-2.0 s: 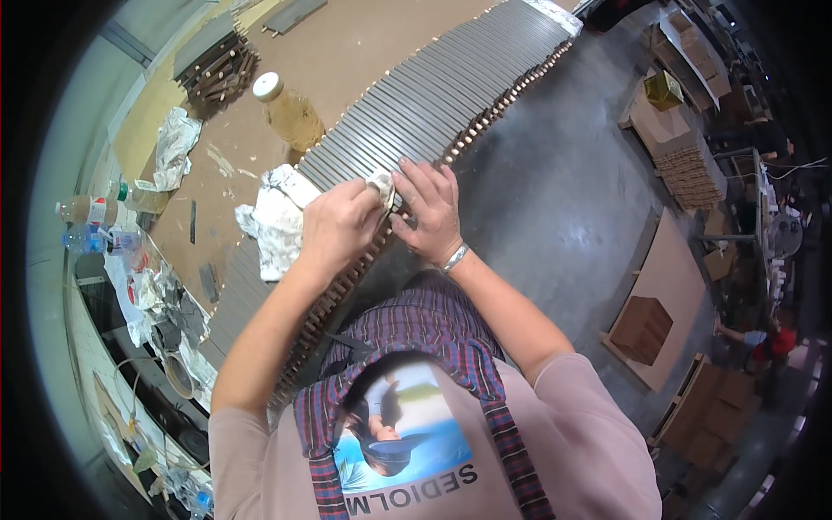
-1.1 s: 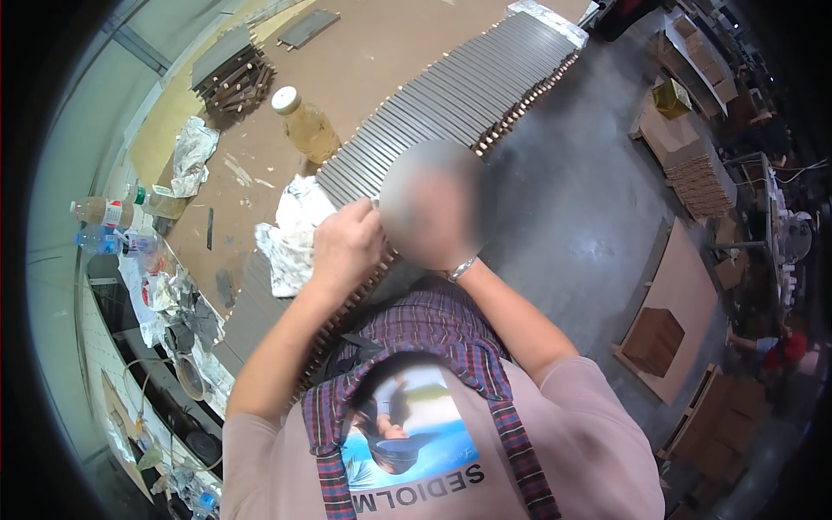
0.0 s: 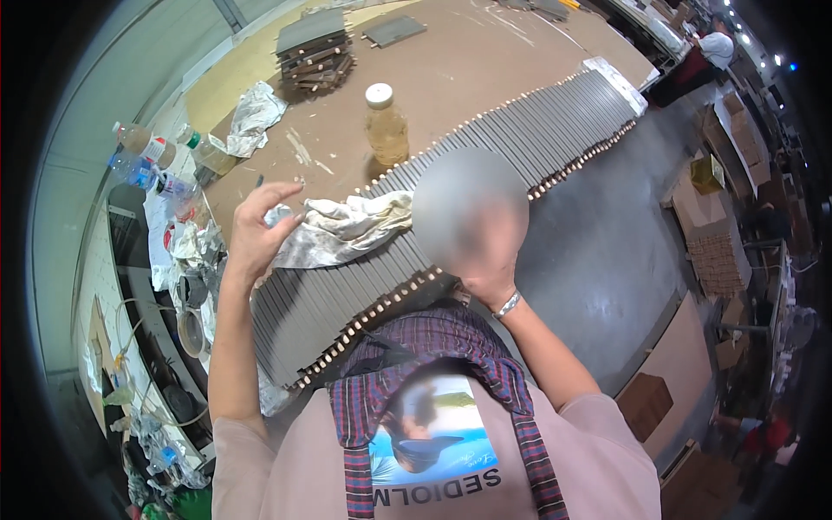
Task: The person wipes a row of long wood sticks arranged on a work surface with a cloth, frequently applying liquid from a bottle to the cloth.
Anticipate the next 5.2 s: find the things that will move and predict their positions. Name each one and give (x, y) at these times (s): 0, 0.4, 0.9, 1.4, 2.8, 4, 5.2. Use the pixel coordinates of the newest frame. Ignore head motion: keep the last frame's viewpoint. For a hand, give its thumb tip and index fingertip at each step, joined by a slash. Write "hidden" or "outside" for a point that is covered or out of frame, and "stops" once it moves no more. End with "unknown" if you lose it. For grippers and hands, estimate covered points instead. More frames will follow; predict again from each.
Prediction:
stained white cloth: (338, 229) (306, 214) (230, 221) (282, 199) (323, 200) (322, 202) (290, 213)
white-capped bottle of yellow liquid: (386, 129) (386, 129) (386, 129) (386, 129) (356, 142) (361, 128) (356, 136)
left hand: (296, 221)/(297, 189) (241, 218)/(240, 215) (214, 188)/(214, 185) (238, 241)/(238, 229) (289, 177)/(301, 160) (279, 188)/(297, 179) (351, 198)/(372, 187)
right hand: (453, 240)/(468, 209) (377, 223)/(369, 205) (261, 194)/(241, 164) (288, 152)/(276, 155) (344, 160)/(337, 133) (355, 138)/(344, 124) (434, 164)/(438, 143)

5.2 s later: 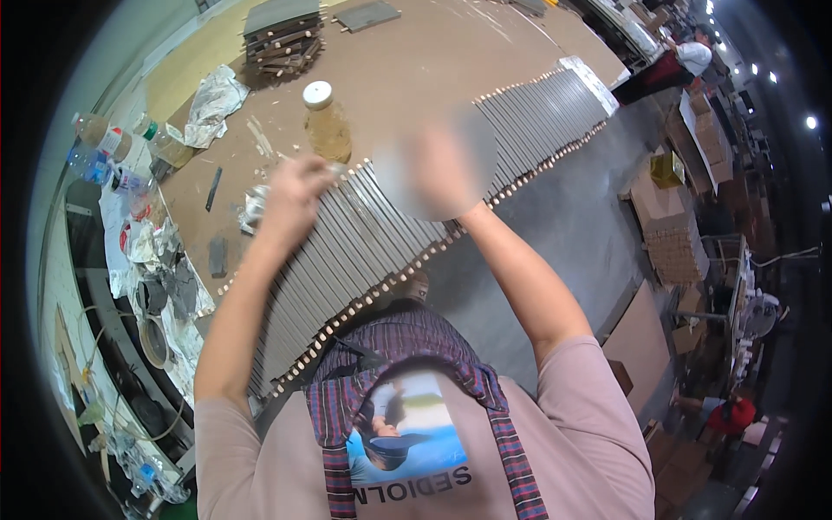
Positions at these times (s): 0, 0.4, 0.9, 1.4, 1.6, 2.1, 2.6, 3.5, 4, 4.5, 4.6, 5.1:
stained white cloth: (257, 208) (274, 179) (307, 185) (307, 180) (337, 205) (307, 190) (301, 189) (281, 226) (281, 210) (256, 263) (250, 229) (288, 191)
left hand: (322, 192)/(345, 181) (351, 189)/(374, 177) (390, 205)/(409, 194) (366, 196)/(386, 188) (384, 228)/(410, 228) (370, 211)/(395, 206) (333, 233)/(359, 221) (312, 262)/(328, 257) (287, 199)/(297, 200) (290, 299)/(297, 288) (261, 268)/(265, 262) (289, 183)/(294, 184)
right hand: (409, 157)/(413, 136) (411, 153)/(414, 134) (418, 140)/(416, 137) (411, 140)/(411, 137) (416, 139)/(416, 134) (406, 142)/(414, 137) (406, 142)/(413, 135) (412, 145)/(419, 136) (381, 220)/(383, 182) (339, 312)/(328, 274) (339, 311)/(329, 273) (360, 317)/(356, 295)

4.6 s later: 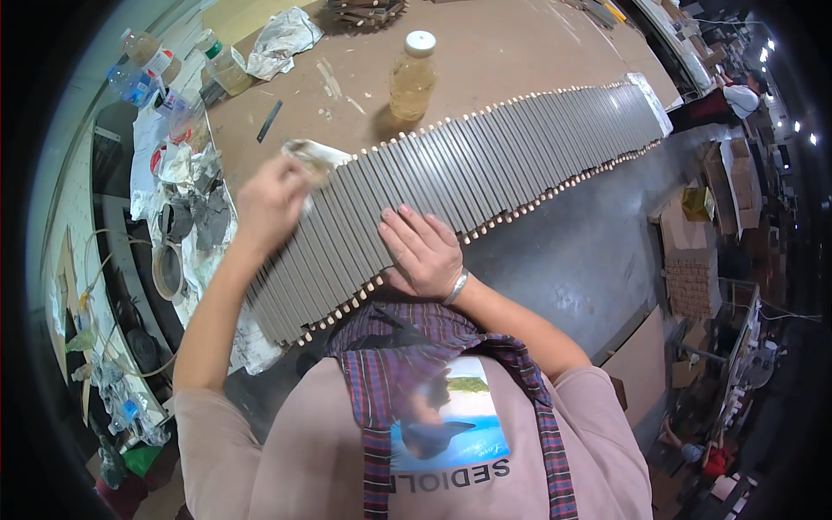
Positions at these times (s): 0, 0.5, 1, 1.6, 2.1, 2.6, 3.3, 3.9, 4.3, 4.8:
stained white cloth: (312, 161) (355, 135) (386, 138) (394, 116) (409, 151) (472, 99) (508, 115) (512, 116) (496, 101) (402, 116)
left hand: (314, 204)/(321, 198) (360, 126)/(362, 129) (390, 135)/(395, 136) (394, 138)/(405, 132) (464, 176)/(472, 168) (477, 117)/(477, 113) (539, 157)/(544, 149) (539, 145)/(535, 141) (533, 124)/(528, 121) (331, 126)/(329, 105)
right hand: (389, 265)/(387, 223) (411, 274)/(415, 250) (438, 248)/(459, 258) (437, 248)/(457, 254) (474, 265)/(485, 268) (547, 200)/(548, 186) (552, 206)/(545, 191) (549, 207)/(545, 191) (551, 202)/(547, 186) (527, 112)/(521, 93)

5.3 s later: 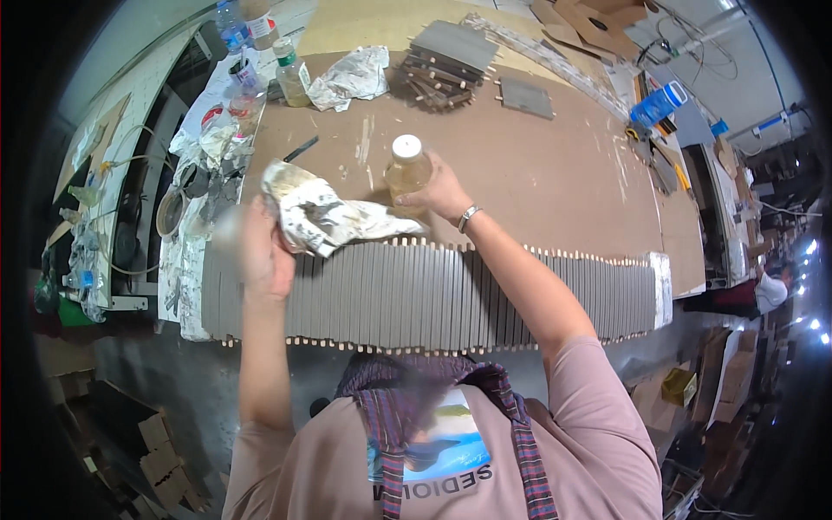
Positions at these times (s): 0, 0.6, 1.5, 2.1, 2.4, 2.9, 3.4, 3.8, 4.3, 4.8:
stained white cloth: (322, 214) (381, 214) (393, 220) (459, 220) (482, 232) (488, 251) (505, 261) (500, 232) (509, 277) (303, 107)
white-capped bottle of yellow liquid: (408, 175) (448, 183) (459, 193) (477, 163) stops
left hand: (268, 201)/(278, 184) (365, 195)/(376, 178) (368, 199)/(384, 190) (465, 265)/(491, 259) (464, 243)/(489, 239) (481, 279)/(502, 284) (499, 292)/(518, 296) (496, 271)/(515, 272) (509, 314)/(527, 319) (229, 59)/(237, 42)
right hand: (395, 205)/(412, 152) (444, 196)/(440, 161) (453, 188)/(450, 163) (529, 201)/(543, 174) (587, 266)/(600, 251) (588, 259)/(598, 253) stops

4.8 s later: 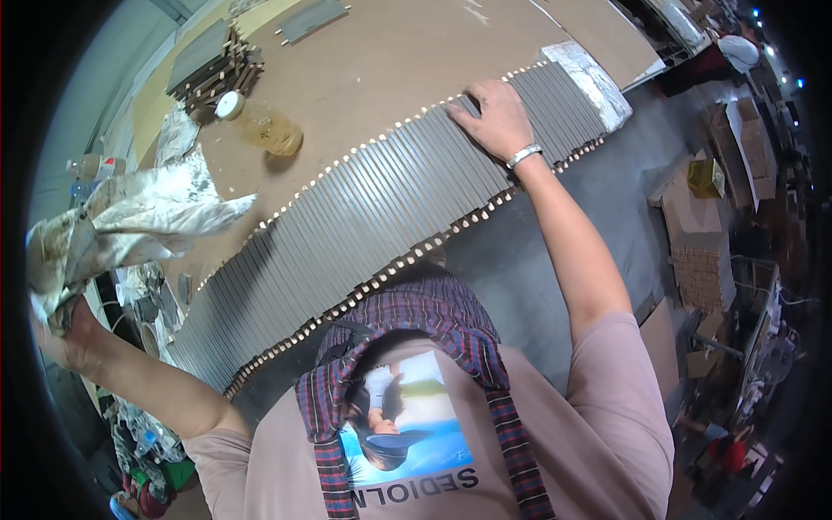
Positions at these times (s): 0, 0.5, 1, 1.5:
stained white cloth: (130, 224) (118, 273) (287, 236) (277, 178)
left hand: (72, 259)/(70, 243) (131, 274)/(120, 260) (319, 256)/(334, 243) (342, 184)/(358, 171)

